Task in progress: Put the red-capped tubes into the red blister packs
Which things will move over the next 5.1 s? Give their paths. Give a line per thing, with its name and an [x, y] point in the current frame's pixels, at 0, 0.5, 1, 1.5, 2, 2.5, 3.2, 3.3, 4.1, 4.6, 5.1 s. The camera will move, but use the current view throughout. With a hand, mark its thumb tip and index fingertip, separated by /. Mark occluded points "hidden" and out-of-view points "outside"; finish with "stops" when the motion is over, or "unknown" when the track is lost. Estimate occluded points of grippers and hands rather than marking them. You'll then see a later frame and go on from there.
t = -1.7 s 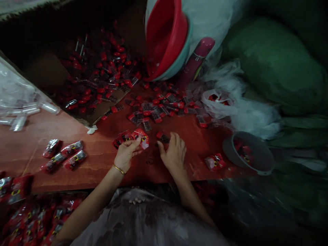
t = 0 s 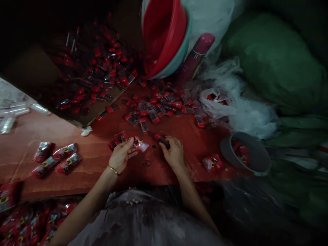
red blister pack: [139, 144] [140, 146] [135, 140] [131, 139] [131, 137] [134, 135] [130, 138] [130, 135] [92, 144] [46, 150] [46, 150]
red-capped tube: [161, 140] [153, 159] [149, 153] [145, 150] [142, 150] [143, 146] [139, 148] [138, 144] hidden hidden hidden
left hand: [135, 138]/[134, 141] [135, 141]/[135, 143] [143, 147]/[142, 146] [141, 143]/[146, 146] [142, 142]/[144, 143] [139, 144]/[144, 149] [139, 145]/[145, 143] [134, 142]/[142, 142] [94, 146]/[103, 147] [126, 144]/[123, 135] [127, 141]/[126, 134]
right hand: [162, 143]/[164, 141] [157, 158]/[156, 161] [150, 156]/[148, 156] [144, 154]/[143, 157] [142, 154]/[141, 154] [143, 151]/[142, 157] [139, 150]/[137, 154] [139, 150]/[136, 153] [137, 129]/[141, 124] [156, 138]/[154, 128] [140, 147]/[138, 143]

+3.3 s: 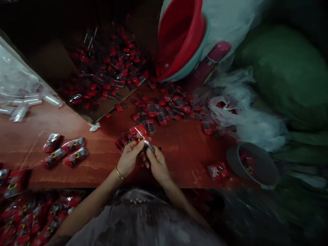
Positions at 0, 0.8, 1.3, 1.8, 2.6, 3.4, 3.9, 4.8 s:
red blister pack: [139, 135] [101, 140] [57, 141] stops
red blister pack: hidden [129, 141] [131, 140] [133, 139] [142, 138] [149, 141] [150, 146] [154, 150]
red-capped tube: hidden hidden hidden [169, 144] [170, 144] [171, 149] [171, 151] [164, 165]
left hand: [144, 142]/[150, 142] [103, 142]/[112, 144] [133, 143]/[130, 134] [134, 141]/[133, 134] [144, 143]/[141, 137] [149, 138]/[145, 140] [150, 142]/[145, 145] [156, 150]/[154, 147]
right hand: [147, 150]/[144, 152] [146, 129]/[149, 125] [163, 140]/[161, 130] [148, 148]/[145, 144] [147, 142]/[144, 149] [172, 159]/[163, 149] [167, 154]/[176, 146] [165, 169]/[161, 167]

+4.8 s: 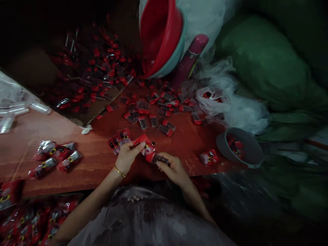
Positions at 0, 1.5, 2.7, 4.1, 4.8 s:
red blister pack: [145, 145] [150, 132] [94, 142] [67, 139] [67, 139]
red-capped tube: [156, 158] [159, 146] hidden hidden hidden
red blister pack: hidden hidden [124, 136] [129, 132] [137, 137]
left hand: [146, 144]/[145, 142] [157, 144]/[156, 147] [102, 138]/[108, 139] [131, 134]/[131, 129] [140, 139]/[139, 138]
right hand: [157, 162]/[154, 160] [157, 149]/[153, 151] [147, 138]/[151, 131] [143, 145]/[140, 140] [143, 138]/[144, 148]

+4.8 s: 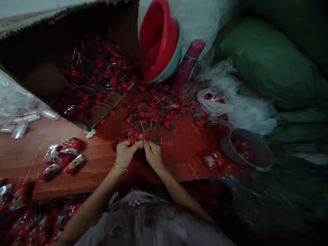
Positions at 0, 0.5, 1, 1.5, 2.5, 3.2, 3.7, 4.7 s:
red blister pack: [138, 139] [145, 137] [137, 137] [142, 141] [143, 146] [140, 141] [144, 137] [144, 141]
red-capped tube: [158, 141] [158, 141] [158, 141] [158, 141] [157, 156] [153, 152] stops
left hand: [141, 142]/[141, 141] [133, 132]/[123, 120] [140, 138]/[138, 137] [141, 137]/[138, 141] [144, 143]/[144, 145] [150, 146]/[149, 147] [151, 145]/[154, 145] [153, 147]/[156, 151]
right hand: [144, 141]/[145, 151] [153, 137]/[152, 148] [147, 139]/[144, 140] [168, 148]/[171, 141] [156, 159]/[156, 160] [151, 155]/[149, 154] [153, 154]/[150, 158] [150, 153]/[149, 156]

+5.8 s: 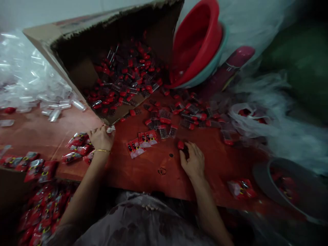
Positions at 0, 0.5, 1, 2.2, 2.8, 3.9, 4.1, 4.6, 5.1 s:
red blister pack: [112, 138] [104, 135] [97, 133] stops
red blister pack: [148, 139] [148, 139] [147, 140] [159, 141] [162, 144] [157, 144] [158, 145] [154, 143] [145, 140]
red-capped tube: [183, 148] [184, 148] [184, 147] [190, 146] [184, 152] [171, 156] [171, 157] [168, 155] [159, 151]
left hand: [115, 130]/[110, 127] [111, 129]/[112, 129] [152, 138]/[151, 135] [163, 146]/[161, 145] [165, 143]/[161, 145] [167, 150]/[165, 154] [171, 153]/[169, 156] [166, 150]/[166, 148] [157, 147]/[160, 145]
right hand: [182, 151]/[184, 142] [182, 149]/[185, 142] [182, 149]/[184, 142] [166, 146]/[163, 153] [189, 158]/[184, 153] [177, 157]/[170, 153] [175, 158]/[169, 154] [167, 159]/[165, 156] [159, 156]/[158, 155]

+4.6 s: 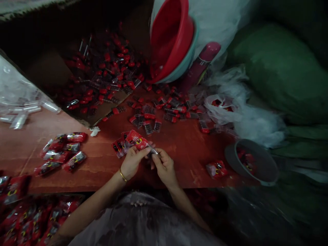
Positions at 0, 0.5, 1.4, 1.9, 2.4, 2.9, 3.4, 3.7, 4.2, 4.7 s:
red blister pack: [138, 141] [129, 139] [133, 141] [66, 146] hidden hidden hidden hidden hidden hidden
red-capped tube: [152, 151] [142, 148] [143, 149] hidden hidden hidden hidden hidden hidden hidden
red blister pack: hidden hidden hidden [128, 138] [131, 139] [143, 133] [139, 139] [138, 137] [143, 143] [142, 142]
red-capped tube: hidden [155, 127] [155, 127] [156, 127] [159, 146] [160, 145] [160, 145] [161, 144] [153, 156] [155, 152]
left hand: [149, 146]/[150, 144] [141, 144]/[145, 141] [142, 146]/[146, 150] [62, 144]/[83, 140] [131, 141]/[133, 136] [142, 142]/[140, 132] [143, 142]/[141, 144] [139, 136]/[135, 140] [143, 141]/[140, 145] [150, 152]/[147, 147]
right hand: [152, 155]/[150, 152] [144, 152]/[144, 152] [142, 152]/[144, 154] [152, 131]/[154, 123] [156, 150]/[156, 142] [145, 140]/[142, 145] [145, 141]/[144, 150] [158, 145]/[163, 141] [150, 160]/[152, 162] [150, 154]/[150, 155]

